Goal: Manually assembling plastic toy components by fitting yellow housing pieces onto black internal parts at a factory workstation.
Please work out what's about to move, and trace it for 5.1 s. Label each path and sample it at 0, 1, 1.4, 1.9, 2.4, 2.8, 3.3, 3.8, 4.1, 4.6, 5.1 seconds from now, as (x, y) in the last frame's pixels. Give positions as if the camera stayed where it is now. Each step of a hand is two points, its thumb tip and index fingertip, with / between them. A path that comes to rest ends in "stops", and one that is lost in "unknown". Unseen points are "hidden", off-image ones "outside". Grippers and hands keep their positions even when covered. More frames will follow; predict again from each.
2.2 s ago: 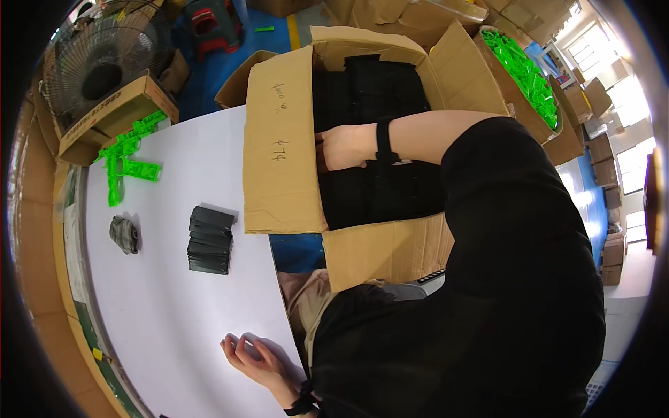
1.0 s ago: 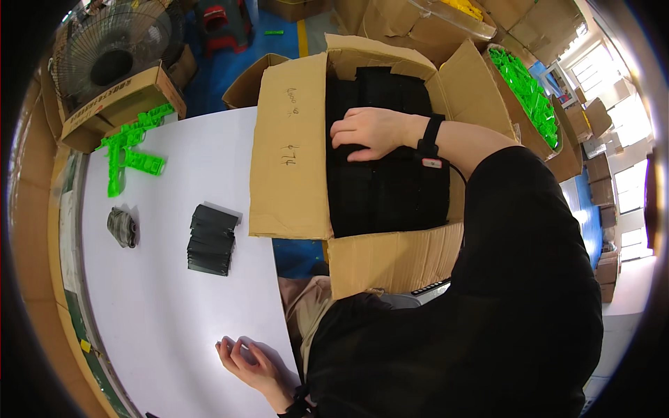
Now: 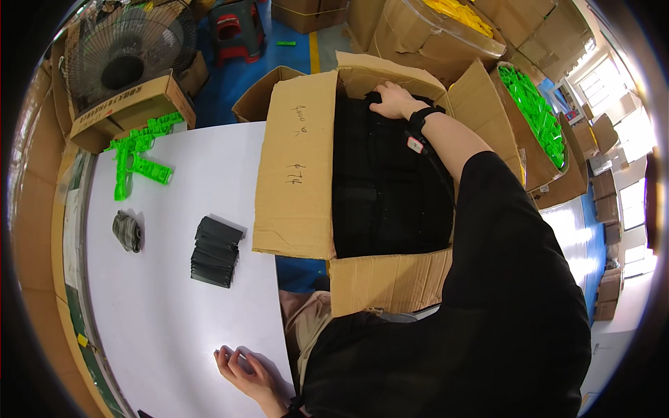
stack of black panels: (377, 100) (383, 101) (385, 99) (387, 99) (390, 99) (390, 99) (388, 102) (388, 104) (389, 105) (392, 100) (297, 174)
right hand: (374, 108)/(380, 89) (377, 113)/(381, 90) (387, 111)/(383, 85) (395, 116)/(383, 88) (397, 118)/(385, 99) (397, 117)/(386, 101) (400, 121)/(387, 107) (399, 123)/(387, 108) (400, 124)/(387, 108) (401, 118)/(391, 97) (317, 207)/(285, 177)

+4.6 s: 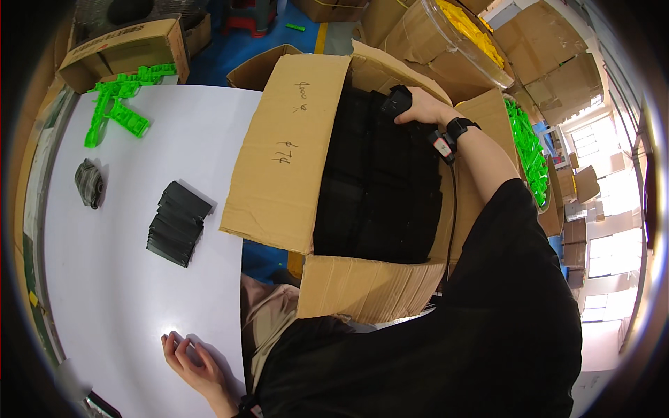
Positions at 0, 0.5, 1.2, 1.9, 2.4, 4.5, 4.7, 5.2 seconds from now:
stack of black panels: (396, 101) (306, 142) (167, 326) (173, 323) (170, 327) (174, 331) (181, 325) (166, 302)
left hand: (192, 350)/(187, 345) (219, 347)/(197, 324) (153, 345)/(160, 330) (166, 333)/(166, 325) (169, 336)/(156, 332) (180, 333)/(164, 325) (193, 329)/(173, 322) (142, 341)/(164, 299)
right hand: (401, 122)/(395, 99) (309, 192)/(278, 151) (158, 351)/(157, 324) (160, 320)/(168, 323) (159, 315)/(162, 318) (182, 356)/(162, 322) (176, 347)/(165, 319) (154, 328)/(152, 300)

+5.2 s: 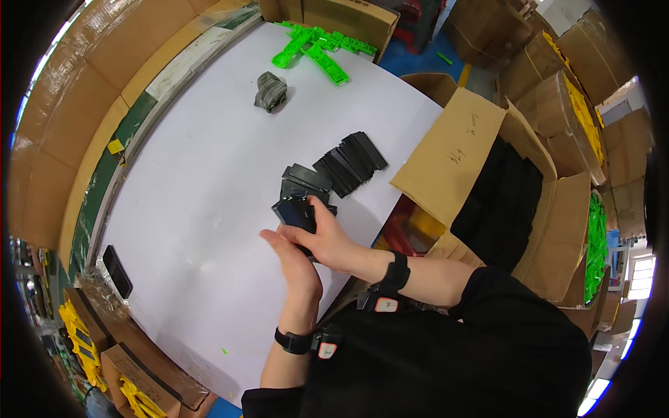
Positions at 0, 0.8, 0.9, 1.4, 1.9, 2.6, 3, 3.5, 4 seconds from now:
stack of black panels: (298, 214) (360, 127) (363, 127) (343, 111) (340, 108) (346, 112) stops
small batch of black panels: (306, 184) (304, 180) (304, 177) (311, 170) (301, 175) (300, 190) stops
row of black panels: (350, 164) (350, 164) (350, 164) (351, 147) (346, 146) (336, 150) stops
left hand: (260, 230)/(299, 210) (348, 208)/(335, 173) (357, 215)/(337, 169) (338, 190)/(325, 155) (343, 184)/(329, 151) (291, 319)/(270, 302) (168, 407)/(159, 394) unknown
right hand: (284, 226)/(291, 204) (349, 135)/(364, 113) (347, 137)/(366, 114) (338, 113)/(344, 88) (346, 112)/(352, 89) (305, 224)/(284, 208) unknown

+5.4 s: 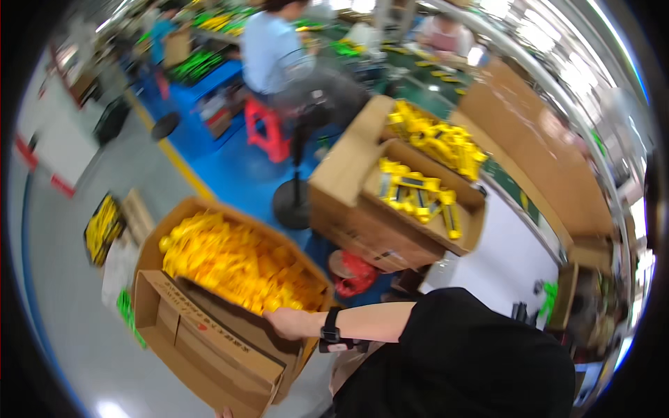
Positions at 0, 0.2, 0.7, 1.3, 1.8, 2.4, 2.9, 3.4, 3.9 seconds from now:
nested shallow cardboard trays: (209, 343) (233, 296) (540, 202) (549, 180) (534, 186) stops
left hand: (229, 405)/(217, 397) (224, 375)/(208, 360) (475, 250)/(456, 215) (371, 338)/(362, 337) (273, 376)/(267, 375) (194, 317)/(196, 324) (196, 307)/(199, 316) (200, 306)/(196, 306) (200, 307)/(192, 306)
right hand: (279, 325)/(276, 319) (324, 304)/(317, 290) (546, 266)/(534, 256) (534, 199)/(532, 195) (499, 194)/(501, 187) (250, 229)/(264, 216) (252, 228)/(265, 223) (245, 237)/(251, 236) (237, 244)/(239, 241)

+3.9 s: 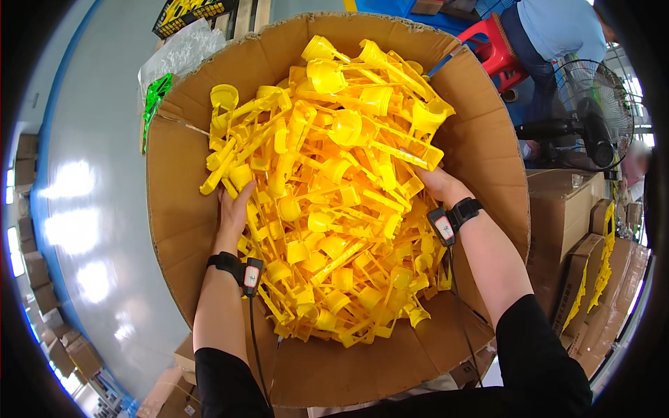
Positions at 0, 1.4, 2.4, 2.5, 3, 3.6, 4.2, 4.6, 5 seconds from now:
bunch of yellow plastic housings: (332, 146) (320, 149) (318, 164) (323, 172) (335, 223) (359, 273) (581, 382) (544, 395) (536, 371)
left hand: (253, 184)/(238, 171) (252, 190)/(274, 187) (262, 198)/(295, 193) (276, 201)/(301, 192) (306, 278)/(301, 252) (295, 346)/(329, 301) unknown
right hand: (399, 153)/(392, 147) (357, 170)/(351, 156) (334, 173)/(330, 163) (340, 179)/(337, 165) (363, 276)/(362, 233) outside/(452, 337) unknown

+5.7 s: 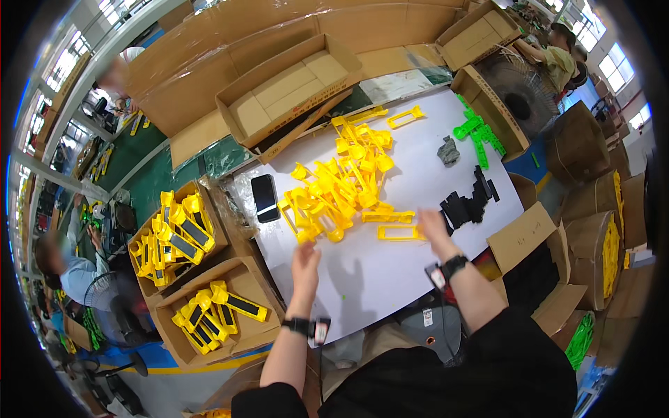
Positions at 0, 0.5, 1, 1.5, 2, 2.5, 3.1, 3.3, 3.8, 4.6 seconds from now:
single yellow plastic housing: (400, 232) (377, 237) (346, 310) (346, 310) (346, 310) (346, 310) (346, 310) (346, 310) (346, 310) (349, 286)
left hand: (318, 252)/(310, 241) (309, 363)/(301, 355) outside outside outside outside outside outside outside outside
right hand: (414, 212)/(416, 216) (344, 238)/(339, 236) outside outside unknown

